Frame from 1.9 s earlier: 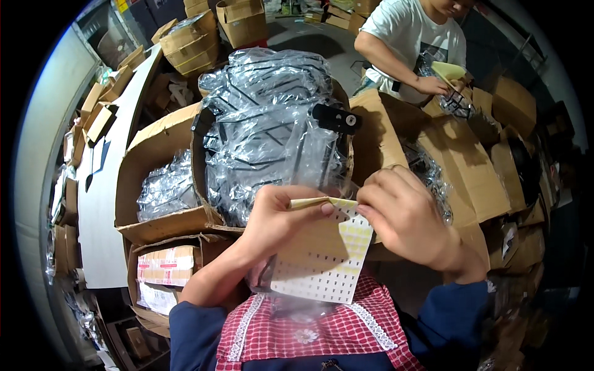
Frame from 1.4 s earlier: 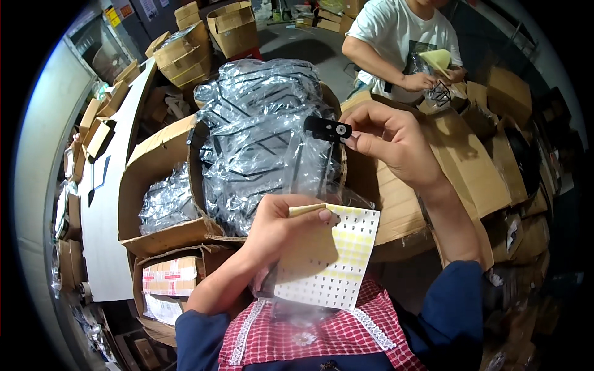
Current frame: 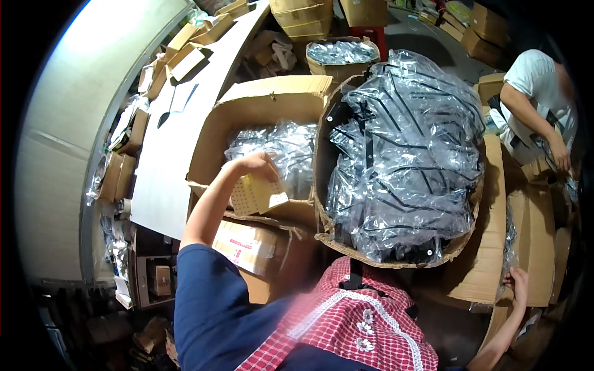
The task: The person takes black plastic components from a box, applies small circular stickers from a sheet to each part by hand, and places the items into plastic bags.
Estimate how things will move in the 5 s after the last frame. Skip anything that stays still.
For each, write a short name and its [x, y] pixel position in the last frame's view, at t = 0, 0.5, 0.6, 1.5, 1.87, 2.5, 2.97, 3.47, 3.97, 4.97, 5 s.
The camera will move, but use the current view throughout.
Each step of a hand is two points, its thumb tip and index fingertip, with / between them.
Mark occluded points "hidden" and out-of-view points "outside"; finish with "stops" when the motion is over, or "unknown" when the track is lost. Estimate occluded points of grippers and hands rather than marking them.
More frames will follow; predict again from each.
yellow sticker sheet: [257, 193] [197, 179] [193, 184] [289, 209] [369, 236] [374, 245] [387, 276] [470, 328] [423, 309] [388, 273] [389, 274]
bunch of bagged black parts: hidden hidden hidden hidden hidden hidden [531, 268] [513, 280] [431, 224] [382, 201] [382, 201]
left hand: [272, 175]/[275, 173] [231, 145]/[240, 126] [231, 149]/[238, 130] [259, 175]/[275, 152] [341, 211]/[348, 192] [349, 208]/[355, 203] [389, 237]/[394, 232] [482, 296]/[491, 298] [457, 274]/[456, 267] [398, 236]/[397, 228] [398, 236]/[397, 228]
right hand: [513, 267]/[510, 276] [510, 261]/[510, 266] [503, 261]/[504, 264] [487, 257]/[487, 253] [461, 249]/[462, 245] [466, 246]/[467, 242] [534, 285]/[536, 264] [495, 300]/[503, 267] [424, 271]/[418, 246] [433, 249]/[434, 244] [432, 252]/[434, 249]

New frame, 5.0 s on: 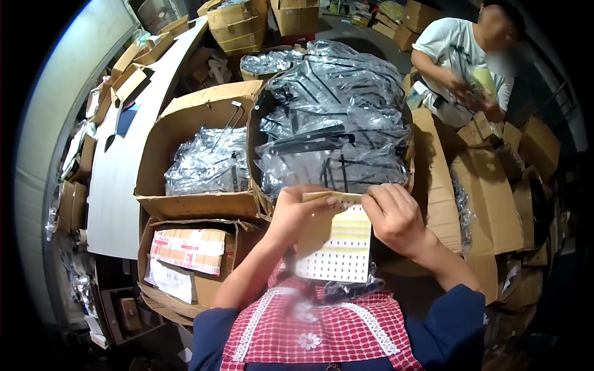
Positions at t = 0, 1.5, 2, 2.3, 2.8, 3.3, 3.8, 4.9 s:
yellow sticker sheet: [335, 238] [342, 228] [313, 199] [310, 202] [317, 192] [329, 189] [324, 187] [294, 208]
bunch of bagged black parts: [311, 172] [302, 174] [272, 175] [268, 173] [262, 168] [266, 167] [269, 163] [258, 174]
small round white sticker: hidden hidden [381, 223] [397, 211] [384, 232] [371, 251] [360, 266] hidden
left hand: [333, 200]/[332, 195] [329, 192]/[331, 189] [279, 173]/[289, 165] [275, 176]/[287, 168] [269, 170]/[284, 162] [280, 168]/[291, 160] [276, 171]/[286, 163] [271, 178]/[284, 171]
right hand: [372, 205]/[372, 201] [362, 123]/[378, 125] [386, 222]/[381, 208] [402, 234]/[403, 200] [395, 240]/[411, 198] [367, 279]/[366, 256] [375, 256]/[381, 221] [395, 192]/[372, 189]

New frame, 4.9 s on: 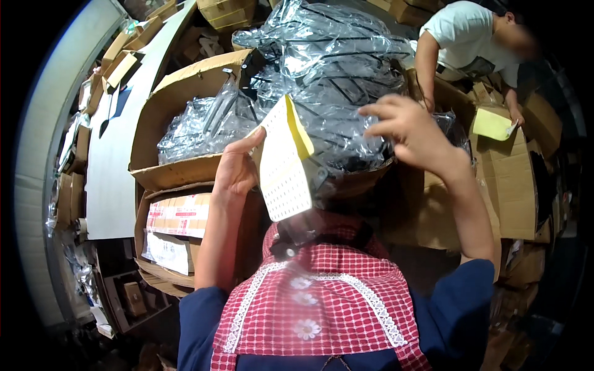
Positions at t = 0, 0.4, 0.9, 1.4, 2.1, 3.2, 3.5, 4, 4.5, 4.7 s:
yellow sticker sheet: [285, 160] [309, 168] [312, 170] [311, 169] [310, 170] [306, 166] [306, 159] [306, 159] [299, 152] [232, 130]
bunch of bagged black parts: [246, 125] [253, 121] [263, 127] [261, 127] [256, 128] [258, 123] [252, 120] [247, 121] [238, 126] [198, 139]
left hand: [259, 128]/[274, 123] [281, 139]/[289, 133] [290, 148]/[296, 139] [288, 146]/[294, 141] [285, 145]/[293, 146] [281, 142]/[289, 141] [275, 139]/[281, 138] [270, 139]/[279, 138] [257, 137]/[267, 131] [197, 128]/[213, 119]
right hand: [393, 138]/[368, 134] [341, 118]/[329, 106] [333, 133]/[325, 113] [335, 125]/[331, 117] [331, 129]/[329, 120] [337, 130]/[333, 121] [364, 237]/[362, 231] [346, 208]/[351, 204] [357, 202]/[362, 179] [401, 195]/[406, 172]

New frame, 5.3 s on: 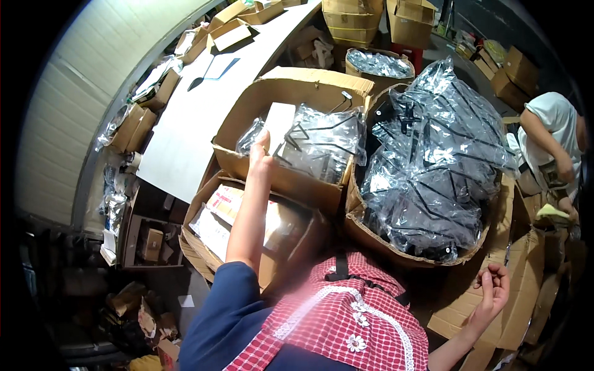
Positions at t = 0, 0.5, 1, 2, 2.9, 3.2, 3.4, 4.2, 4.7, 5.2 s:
yellow sticker sheet: [278, 127] [282, 126] [259, 151] [292, 154] [433, 250] [490, 280] [497, 294] [487, 300] [480, 307] [476, 308]
bunch of bagged black parts: [317, 141] [329, 141] [313, 141] [326, 123] hidden hidden hidden hidden hidden hidden
left hand: [266, 130]/[273, 129] [252, 133]/[259, 134] [243, 152]/[254, 145] [273, 149]/[284, 145] [424, 200]/[412, 208] [482, 241]/[482, 236] [486, 268]/[494, 258] [494, 291]/[497, 285] [488, 289]/[502, 267] [484, 286]/[490, 277]
right hand: [488, 273]/[490, 266] [493, 271]/[493, 264] [349, 140]/[342, 119] [344, 127]/[332, 128] [468, 237]/[474, 213] [502, 287]/[517, 270] [506, 300]/[519, 287] [490, 300]/[504, 284] [488, 301]/[495, 290] [485, 301]/[498, 281]

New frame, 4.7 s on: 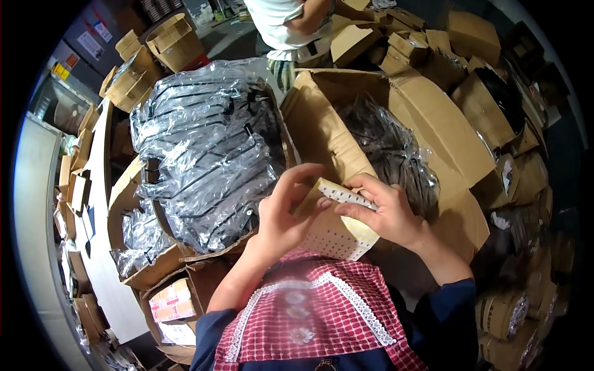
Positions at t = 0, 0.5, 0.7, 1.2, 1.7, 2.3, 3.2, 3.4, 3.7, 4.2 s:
yellow sticker sheet: [338, 225] [335, 230] [335, 229] [333, 229] [321, 231] [334, 228] [333, 232] [320, 216] [331, 209] [354, 196]
left hand: [326, 202]/[315, 170] [320, 204]/[315, 190] [319, 202]/[315, 195] [317, 204]/[315, 198] [315, 200]/[307, 187] [317, 211]/[307, 205] [323, 214]/[322, 207] [305, 205]/[306, 198] [310, 196]/[307, 189] [334, 185]/[331, 183]
right hand: [342, 210]/[342, 190] [339, 214]/[332, 182] [336, 215]/[331, 195] [334, 215]/[341, 215] [332, 214]/[342, 214] [343, 192]/[337, 196] [343, 223]/[348, 223] [378, 180]/[379, 180] [388, 178]/[389, 173] [382, 173]/[391, 175]

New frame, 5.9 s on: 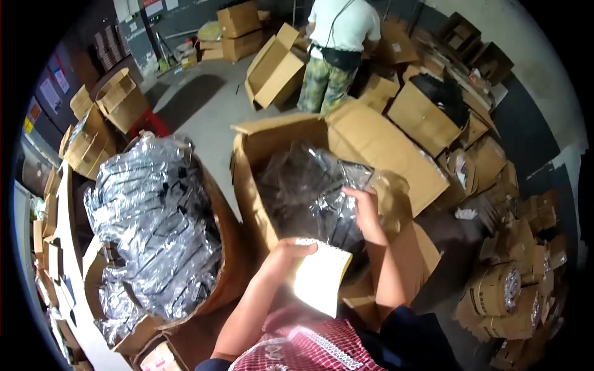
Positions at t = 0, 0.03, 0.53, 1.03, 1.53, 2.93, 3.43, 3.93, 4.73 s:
yellow sticker sheet: [320, 276] [320, 275] [247, 293] [250, 315] [283, 289] [275, 285] [278, 293] [280, 297] [284, 292]
bunch of bagged black parts: [336, 197] [338, 195] [376, 207] [338, 242] [318, 243] [247, 232] stops
left hand: [315, 248]/[320, 248] [314, 246]/[320, 245] [229, 250]/[240, 261] [233, 303]/[242, 290] [271, 260]/[281, 252] [262, 254]/[263, 249] [266, 261]/[265, 253] [269, 268]/[271, 264] [271, 263]/[269, 256]
right hand: [346, 192]/[347, 186] [353, 191]/[352, 185] [417, 198]/[398, 195] [361, 230]/[348, 237] [337, 261]/[335, 257] [263, 206]/[263, 201] [256, 178]/[271, 174] [249, 204]/[245, 189] [238, 215]/[239, 195]

